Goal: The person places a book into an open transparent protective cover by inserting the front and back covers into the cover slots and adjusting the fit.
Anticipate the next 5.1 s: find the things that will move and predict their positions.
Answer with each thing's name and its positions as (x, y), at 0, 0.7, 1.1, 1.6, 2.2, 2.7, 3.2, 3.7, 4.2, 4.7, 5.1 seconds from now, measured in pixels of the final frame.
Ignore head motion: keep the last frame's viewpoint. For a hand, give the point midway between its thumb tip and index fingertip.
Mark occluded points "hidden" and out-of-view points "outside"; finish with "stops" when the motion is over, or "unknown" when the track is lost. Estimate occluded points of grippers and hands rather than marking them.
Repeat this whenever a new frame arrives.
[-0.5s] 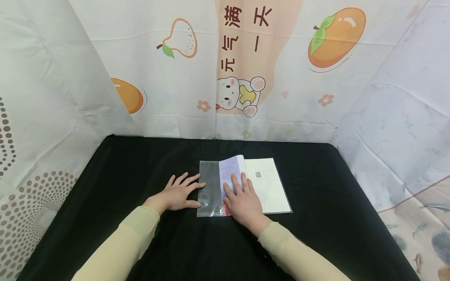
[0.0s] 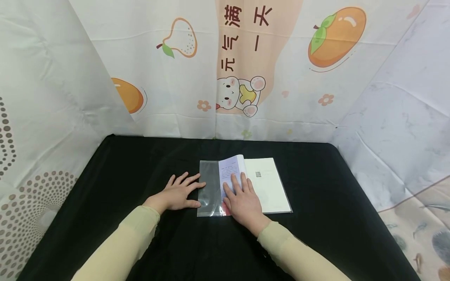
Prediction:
right hand: (227, 194) (227, 193) (230, 191) (235, 186) (239, 186) (239, 188) (238, 189) (237, 190) (234, 190) stops

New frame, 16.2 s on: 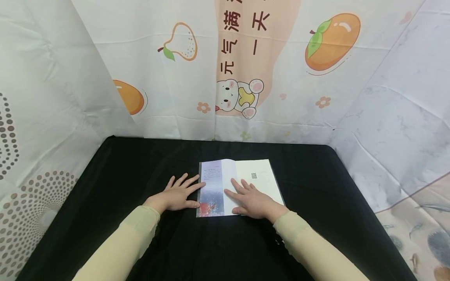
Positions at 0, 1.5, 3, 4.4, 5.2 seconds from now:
book with purple cover flap: hidden (239, 186) (238, 186) (232, 185) (225, 185)
transparent protective book cover: hidden (200, 190) (199, 187) (191, 184) (186, 182)

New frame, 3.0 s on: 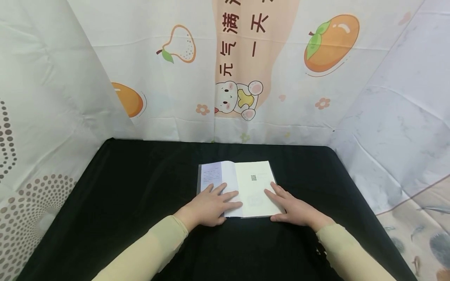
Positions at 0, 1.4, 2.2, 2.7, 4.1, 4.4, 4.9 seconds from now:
book with purple cover flap: (238, 188) (232, 188) (225, 188) stops
transparent protective book cover: (198, 190) (190, 187) (185, 185) stops
left hand: (238, 213) (227, 211) (220, 210) (218, 210) (241, 211) (246, 213) (247, 209)

